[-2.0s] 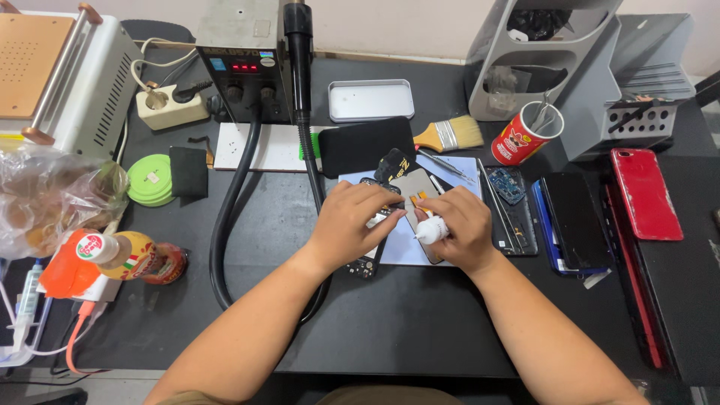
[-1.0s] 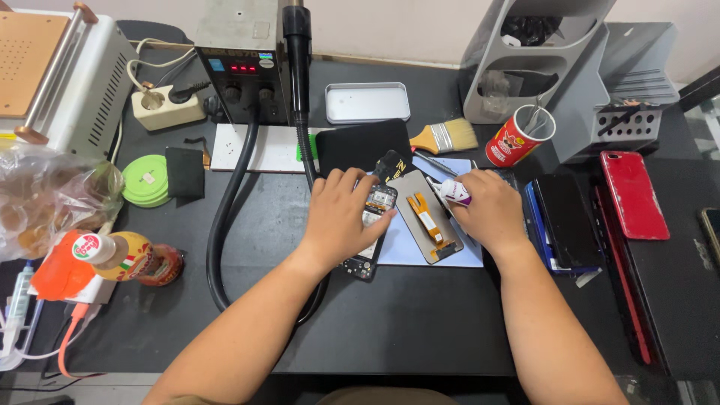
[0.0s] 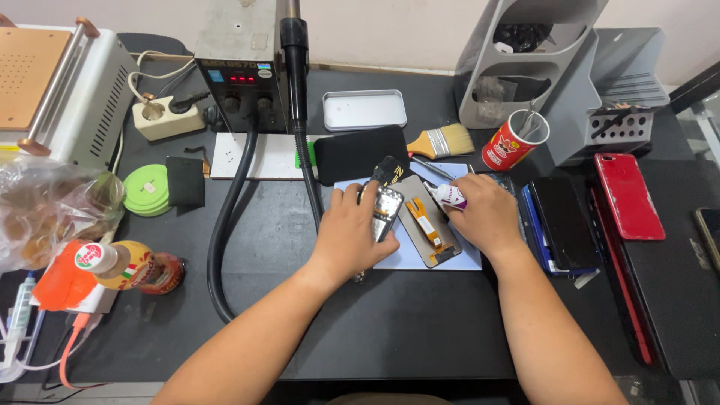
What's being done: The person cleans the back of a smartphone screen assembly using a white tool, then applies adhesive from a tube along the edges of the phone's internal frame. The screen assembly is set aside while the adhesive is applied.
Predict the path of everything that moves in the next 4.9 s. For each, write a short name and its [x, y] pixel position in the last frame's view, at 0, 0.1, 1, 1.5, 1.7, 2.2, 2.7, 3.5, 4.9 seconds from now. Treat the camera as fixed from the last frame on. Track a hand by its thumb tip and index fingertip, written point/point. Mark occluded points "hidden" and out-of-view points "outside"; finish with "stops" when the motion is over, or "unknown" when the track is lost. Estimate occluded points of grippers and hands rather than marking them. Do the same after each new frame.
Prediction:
white and purple glue tube: [452, 197] [453, 197] [454, 208] [456, 221] [466, 220] [465, 223] [467, 222] [474, 218] [463, 227]
black phone frame: [377, 230] [377, 229] [369, 215] stops
left hand: [389, 236]/[372, 185] [393, 228]/[371, 176] [351, 174]/[376, 156] stops
right hand: [446, 203]/[453, 190] [446, 202]/[452, 190] [437, 206]/[451, 190] [440, 219]/[460, 190] [449, 225]/[482, 199] [454, 227]/[479, 198] [456, 227]/[484, 203] [465, 221]/[491, 200] [467, 199]/[462, 208]

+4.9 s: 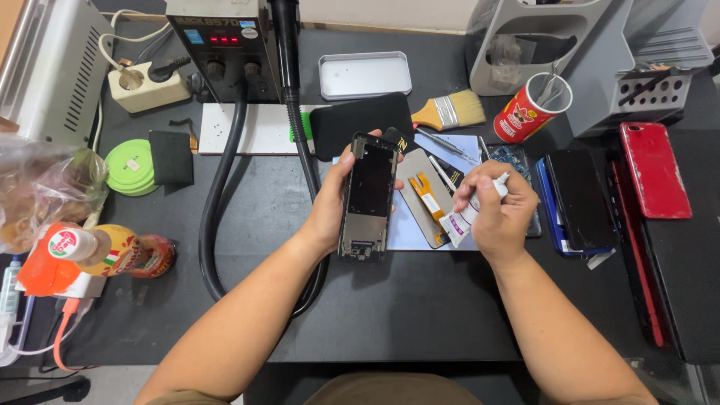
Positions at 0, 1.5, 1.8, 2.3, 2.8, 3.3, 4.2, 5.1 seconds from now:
white and purple glue tube: [474, 207] [475, 206] [473, 206] [473, 206] [472, 203] [475, 209] [481, 213] [490, 207]
right hand: [478, 177]/[473, 186] [468, 180]/[465, 188] [466, 182]/[463, 187] [453, 188]/[455, 193] [451, 187]/[449, 188] [452, 191]/[451, 198] [459, 190]/[462, 193] [464, 184]/[467, 186]

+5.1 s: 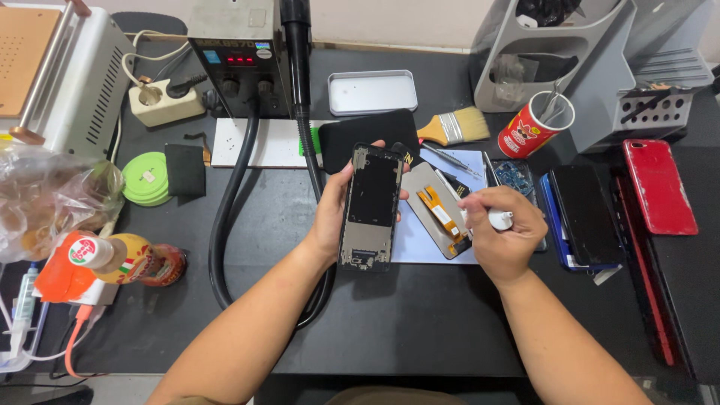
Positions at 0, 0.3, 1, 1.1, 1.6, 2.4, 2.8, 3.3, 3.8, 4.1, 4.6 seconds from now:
white and purple glue tube: [493, 220] [492, 220] [494, 221] [493, 221] [490, 217] [487, 214] [487, 214] [489, 210] [488, 209] [485, 210] [489, 204]
right hand: [468, 198]/[471, 200] [462, 201]/[469, 200] [470, 200]/[472, 199] [469, 201]/[469, 200] [465, 197]/[465, 198] [454, 201]/[459, 202] [453, 204]/[459, 203] [458, 195]/[464, 195] [465, 186]/[460, 183] [463, 188]/[458, 180] [484, 205]/[501, 172]

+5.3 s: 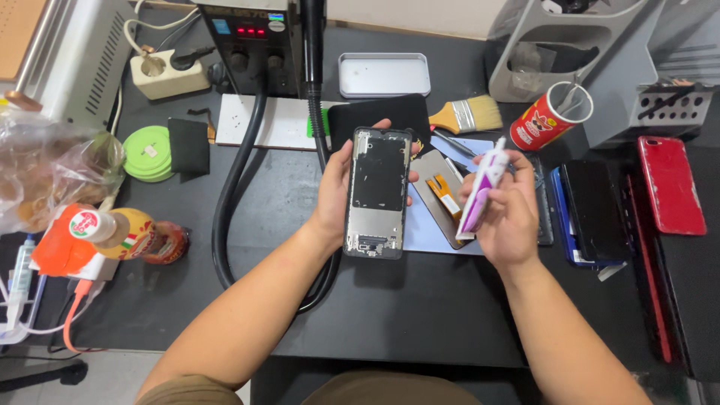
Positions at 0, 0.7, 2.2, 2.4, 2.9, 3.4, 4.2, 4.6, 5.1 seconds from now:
white and purple glue tube: [483, 190] [467, 175] [417, 173] [403, 181] [425, 154] [419, 160] [417, 168] stops
black phone frame: [378, 192] [377, 196] [365, 198] [361, 192] [374, 168] [382, 169] [385, 179] stops
left hand: [349, 139]/[391, 119] [338, 137]/[382, 123] [298, 158]/[369, 137] [295, 150]/[363, 130] [322, 110]/[392, 109] [333, 111]/[398, 117] [343, 120]/[410, 131] stops
right hand: [492, 183]/[506, 150] [462, 200]/[481, 167] [418, 196]/[430, 169] [402, 195]/[409, 172] [424, 168]/[432, 146] [420, 173]/[431, 152] [416, 180]/[429, 158] stops

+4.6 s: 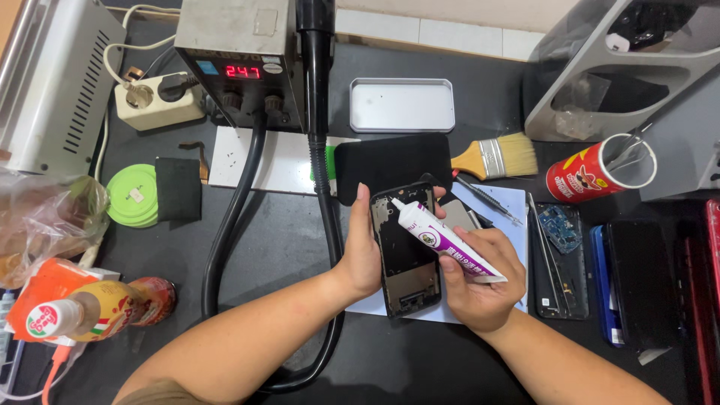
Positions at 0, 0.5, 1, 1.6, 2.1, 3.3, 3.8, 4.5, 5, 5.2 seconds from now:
white and purple glue tube: [446, 240] [447, 242] [446, 241] [446, 243] [445, 245] [440, 251] [437, 252] [433, 257] stops
left hand: [359, 181]/[440, 192] [360, 183]/[439, 193] [362, 185]/[440, 195] [361, 187]/[440, 194] [365, 189]/[442, 196] [371, 195]/[445, 200] [370, 194]/[443, 196] [366, 193]/[440, 194] stops
right hand: [443, 253]/[460, 228] [445, 253]/[460, 229] [444, 254]/[460, 231] [442, 256]/[460, 229] [440, 258]/[456, 231] [436, 263]/[453, 236] [436, 264]/[453, 238] [435, 268]/[447, 244] stops

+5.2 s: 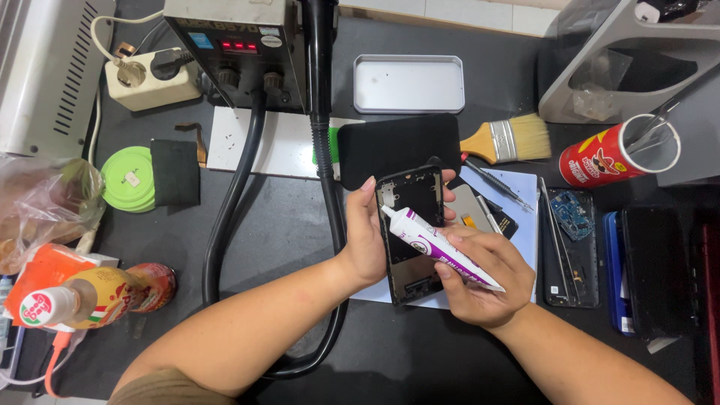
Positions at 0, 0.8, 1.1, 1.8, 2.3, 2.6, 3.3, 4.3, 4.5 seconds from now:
black phone frame: [412, 235] [409, 227] [411, 229] [409, 229] [408, 227] [406, 226] [406, 224] [402, 220] [402, 219]
left hand: [369, 174]/[445, 173] [366, 170]/[439, 161] [370, 174]/[441, 166] [367, 175]/[438, 166] [364, 173]/[435, 164] [363, 173]/[435, 163] [361, 172]/[433, 160] [357, 167]/[429, 153] [357, 165]/[428, 152]

